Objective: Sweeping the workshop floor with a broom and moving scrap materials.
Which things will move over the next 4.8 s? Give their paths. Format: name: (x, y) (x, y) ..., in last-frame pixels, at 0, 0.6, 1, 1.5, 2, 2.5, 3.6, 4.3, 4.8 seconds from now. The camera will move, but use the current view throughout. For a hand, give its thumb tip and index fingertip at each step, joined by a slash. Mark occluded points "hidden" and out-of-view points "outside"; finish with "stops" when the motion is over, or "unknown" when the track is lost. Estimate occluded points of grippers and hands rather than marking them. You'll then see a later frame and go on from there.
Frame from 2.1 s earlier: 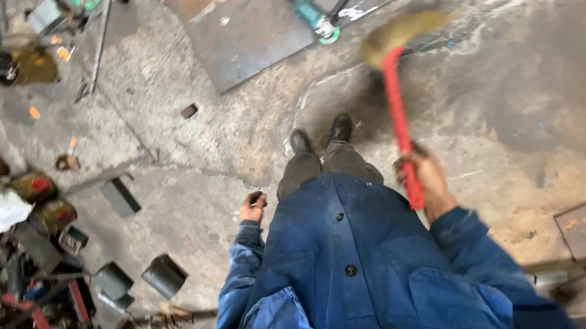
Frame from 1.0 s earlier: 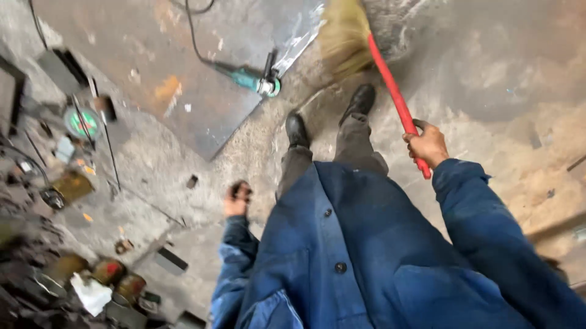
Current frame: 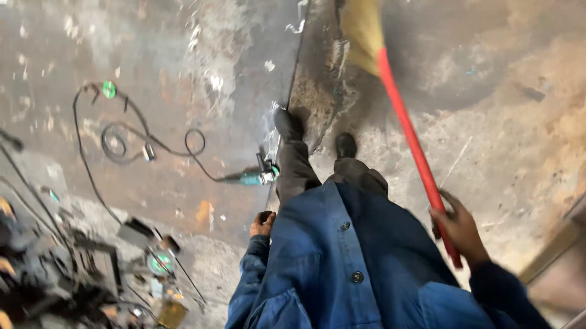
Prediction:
red-handled straw broom: (401, 114) (354, 69) (412, 86) (402, 138) (394, 110) (445, 89) (440, 91) (336, 175) (313, 105)
thin dark metal rod: hidden hidden (339, 1) (339, 1) outside (350, 35) hidden hidden hidden
left hand: (272, 212)/(268, 210) (186, 57)/(186, 58) (251, 38)/(248, 39) (329, 31)/(322, 36) (332, 19)/(327, 24) (330, 44)/(328, 53) unknown
right hand: (428, 210)/(434, 191) (318, 115)/(333, 113) (341, 142)/(364, 145) (345, 154)/(352, 161) (319, 137)/(333, 142) (375, 135)/(391, 142) (367, 148)/(385, 147) (288, 177)/(295, 181) (239, 146)/(261, 145)

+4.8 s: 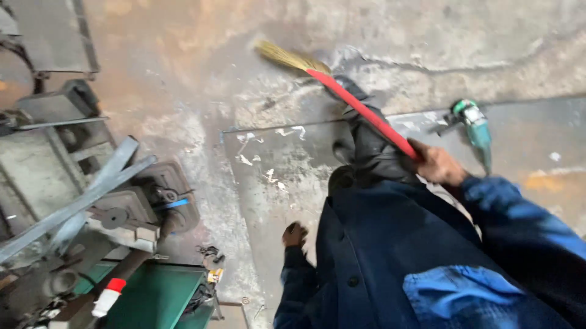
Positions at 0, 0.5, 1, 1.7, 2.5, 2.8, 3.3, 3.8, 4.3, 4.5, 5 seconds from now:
red-handled straw broom: (353, 102) (448, 148) (436, 149) (396, 135) (424, 135) (378, 137) (371, 138) (341, 151) (307, 157) (283, 178) (217, 160)
left hand: (296, 220)/(296, 219) (305, 244)/(304, 241) (307, 242)/(305, 239) (315, 248)/(312, 245) (326, 249)/(323, 245) (327, 250)/(324, 246) (330, 248)/(327, 244) (327, 249)/(325, 245) (285, 255)/(285, 251) (290, 256)/(290, 251) (314, 251)/(317, 248)
right hand: (419, 172)/(413, 146) (448, 198)/(457, 192) (473, 213)/(469, 181) (447, 189)/(443, 169) (489, 204)/(471, 168) (449, 191)/(433, 162) (430, 185)/(420, 159) (375, 187)/(372, 172) (362, 197)/(357, 173) (310, 193)/(313, 179) (251, 164)/(249, 151)

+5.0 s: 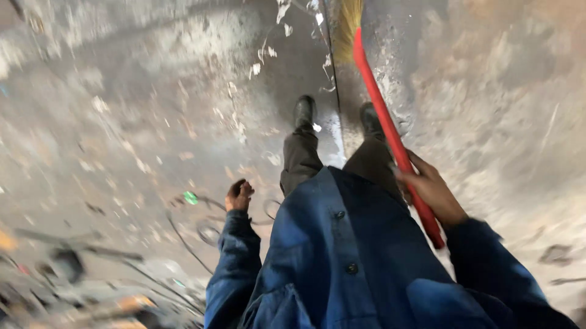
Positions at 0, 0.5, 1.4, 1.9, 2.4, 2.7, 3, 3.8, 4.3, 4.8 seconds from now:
red-handled straw broom: (380, 105) (387, 128) (395, 110) (438, 88) (438, 54) (429, 29) (391, 69) (427, 138) (376, 99) (359, 162)
left hand: (247, 182)/(245, 179) (334, 227)/(326, 224) (354, 250)/(349, 247) (346, 234)/(340, 230) (336, 222)/(330, 217) (324, 213)/(319, 209) (285, 179)/(282, 175) (256, 149)/(253, 143) (249, 161)/(245, 154) (202, 108)/(201, 102)
right hand: (398, 173)/(397, 151) (443, 155)/(431, 141) (449, 130)/(440, 114) (486, 134)/(479, 112) (471, 88)/(465, 75) (462, 71)/(457, 51) (437, 118)/(438, 98) (398, 192)/(414, 180) (361, 178)/(377, 157) (330, 202)/(337, 197)

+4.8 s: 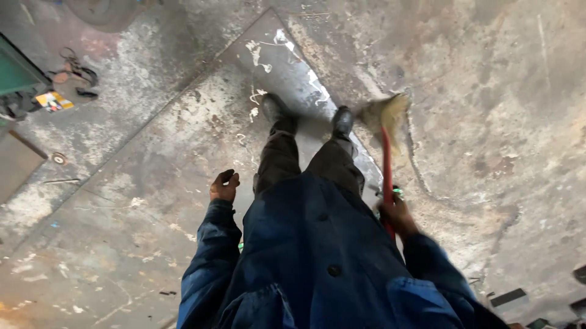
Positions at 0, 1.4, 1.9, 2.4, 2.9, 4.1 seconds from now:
red-handled straw broom: (387, 160) (327, 103) (281, 70) (283, 64) (269, 58) outside
left hand: (236, 175)/(232, 171) (203, 166)/(200, 162) (194, 172)/(191, 167) (199, 181)/(195, 176) (199, 169)/(196, 163) (268, 125)/(261, 126)
right hand: (379, 206)/(383, 197) (327, 173)/(338, 154) (286, 132)/(295, 113) (287, 120)/(293, 110) (284, 109)/(286, 113) outside

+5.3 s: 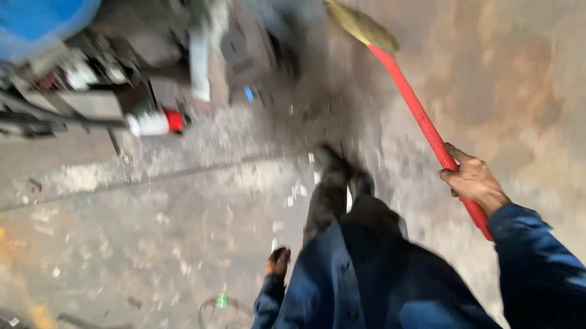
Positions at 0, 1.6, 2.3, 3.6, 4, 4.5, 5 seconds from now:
red-handled straw broom: (417, 110) (444, 53) (332, 49) (296, 131) (350, 82) (361, 108) (366, 118)
long rectangular steel tube: hidden hidden (227, 155) (200, 255) (196, 254) (192, 247) (204, 231)
right hand: (440, 171)/(441, 147) (520, 131)/(513, 102) (384, 84)/(369, 63) (353, 159)/(337, 141) (383, 135)/(382, 118) (406, 167)/(404, 147) (421, 170)/(417, 147)

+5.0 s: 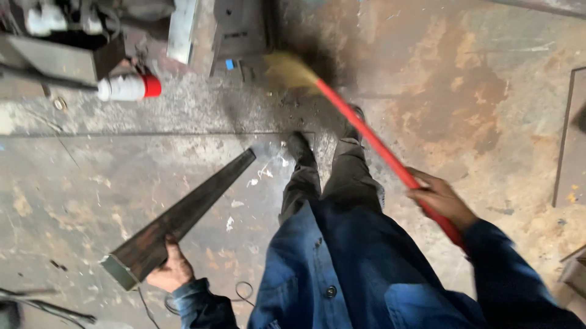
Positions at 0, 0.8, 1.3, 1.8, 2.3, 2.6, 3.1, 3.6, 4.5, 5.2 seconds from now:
red-handled straw broom: (366, 133) (489, 115) (436, 105) (385, 131) (354, 131) (305, 142) (326, 145) (216, 169) (207, 178) (248, 171)
long rectangular steel tube: (179, 219) (259, 51) outside outside outside outside outside outside hidden hidden
left hand: (168, 235)/(155, 236) (324, 32)/(296, 17) outside (285, 131)/(277, 127) (226, 233)/(225, 234) (248, 248)/(246, 245) (270, 264)/(268, 262) (221, 278)/(222, 277) (217, 268)/(217, 268) (219, 275)/(219, 274)
right hand: (409, 192)/(406, 168) (511, 184)/(511, 162) (435, 166)/(435, 154) (404, 187)/(403, 171) (385, 196)/(385, 176) (332, 188)/(329, 179) (355, 197)/(351, 175) (245, 201)/(243, 188) (238, 214)/(239, 199) (271, 203)/(272, 202)

